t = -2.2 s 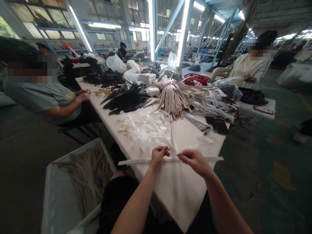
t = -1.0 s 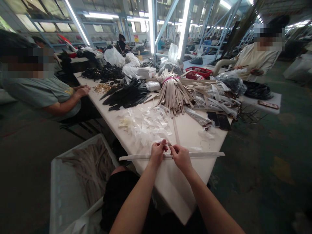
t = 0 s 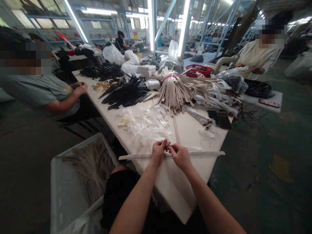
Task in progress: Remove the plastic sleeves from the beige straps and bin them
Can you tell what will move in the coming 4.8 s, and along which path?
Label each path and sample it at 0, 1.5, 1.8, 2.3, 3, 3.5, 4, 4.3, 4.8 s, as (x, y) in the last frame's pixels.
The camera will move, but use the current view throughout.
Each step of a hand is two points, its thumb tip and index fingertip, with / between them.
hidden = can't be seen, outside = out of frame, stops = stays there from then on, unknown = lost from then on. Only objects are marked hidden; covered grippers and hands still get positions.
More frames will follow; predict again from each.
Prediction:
beige strap: (178, 144) (181, 141) (187, 146) (195, 154) (193, 156) (197, 158) (201, 157) (198, 156) (191, 151)
clear plastic sleeve: (167, 144) (161, 136) (162, 136) (161, 134) (174, 142) (175, 140) (173, 137) (170, 138) (172, 140)
left hand: (167, 140)/(169, 144) (165, 136)/(167, 136) (168, 139)/(170, 139) (174, 141)/(176, 142) (188, 150)/(188, 154) (194, 151)/(194, 155) (196, 150)/(195, 154) (192, 148)/(193, 151) (196, 152)/(197, 157)
right hand: (170, 148)/(169, 150) (177, 142)/(177, 143) (178, 146)/(179, 147) (190, 152)/(193, 160) (192, 156)/(193, 165) (198, 160)/(197, 167) (202, 160)/(203, 168) (202, 161)/(204, 169) (203, 161)/(205, 169)

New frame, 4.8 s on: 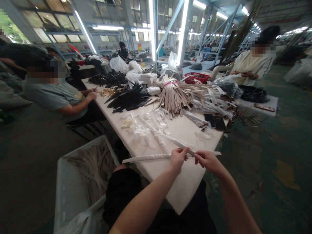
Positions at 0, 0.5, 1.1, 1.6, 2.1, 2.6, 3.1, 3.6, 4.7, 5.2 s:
beige strap in clear sleeve: (168, 156) (168, 156) (168, 156) (168, 154) (172, 152) (175, 148) stops
beige strap: (184, 148) (181, 142) (161, 146) (166, 152) (171, 151) (173, 146) stops
clear plastic sleeve: (168, 138) (171, 138) (161, 146) (166, 152) (171, 151) (173, 146) stops
clear plastic sleeve: hidden hidden hidden hidden hidden (182, 138) (169, 151) (166, 152) (158, 141) (160, 142)
left hand: (188, 148)/(189, 153) (185, 147)/(186, 144) (128, 135)/(128, 133) (140, 158)/(136, 149) (156, 153)/(160, 151) (161, 149)/(162, 146) (169, 147)/(170, 150) (166, 147)/(166, 149) (162, 138)/(161, 140) (164, 140)/(164, 141)
right hand: (194, 155)/(196, 163) (197, 151)/(197, 155) (216, 157)/(217, 161) (192, 154)/(189, 145) (189, 154)/(185, 152) (181, 139)/(179, 136) (169, 154)/(169, 153) (169, 154)/(169, 156) (169, 116)/(171, 118) (170, 118)/(171, 115)

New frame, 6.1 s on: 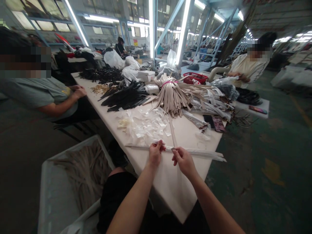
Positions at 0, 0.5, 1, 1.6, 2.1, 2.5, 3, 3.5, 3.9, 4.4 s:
beige strap: (175, 143) (176, 144) (177, 153) (185, 157) (185, 157) (187, 160) (189, 161) (192, 160) (191, 156) (187, 152)
clear plastic sleeve: (160, 144) (166, 146) (158, 140) (167, 143) (171, 143) (170, 145) (171, 144) (173, 143) (175, 142) (172, 135)
left hand: (162, 141)/(163, 144) (165, 143)/(165, 148) (162, 141)/(162, 140) (176, 150)/(176, 152) (181, 152)/(180, 155) (180, 152)/(179, 158) (187, 155)/(186, 160) (187, 152)/(189, 156) (194, 157)/(194, 161) (169, 133)/(173, 133)
right hand: (174, 150)/(173, 154) (169, 148)/(170, 149) (173, 151)/(172, 155) (183, 156)/(185, 163) (184, 160)/(184, 168) (186, 160)/(183, 166) (188, 161)/(185, 168) (192, 161)/(190, 167) (194, 158)/(190, 157) (196, 161)/(195, 165)

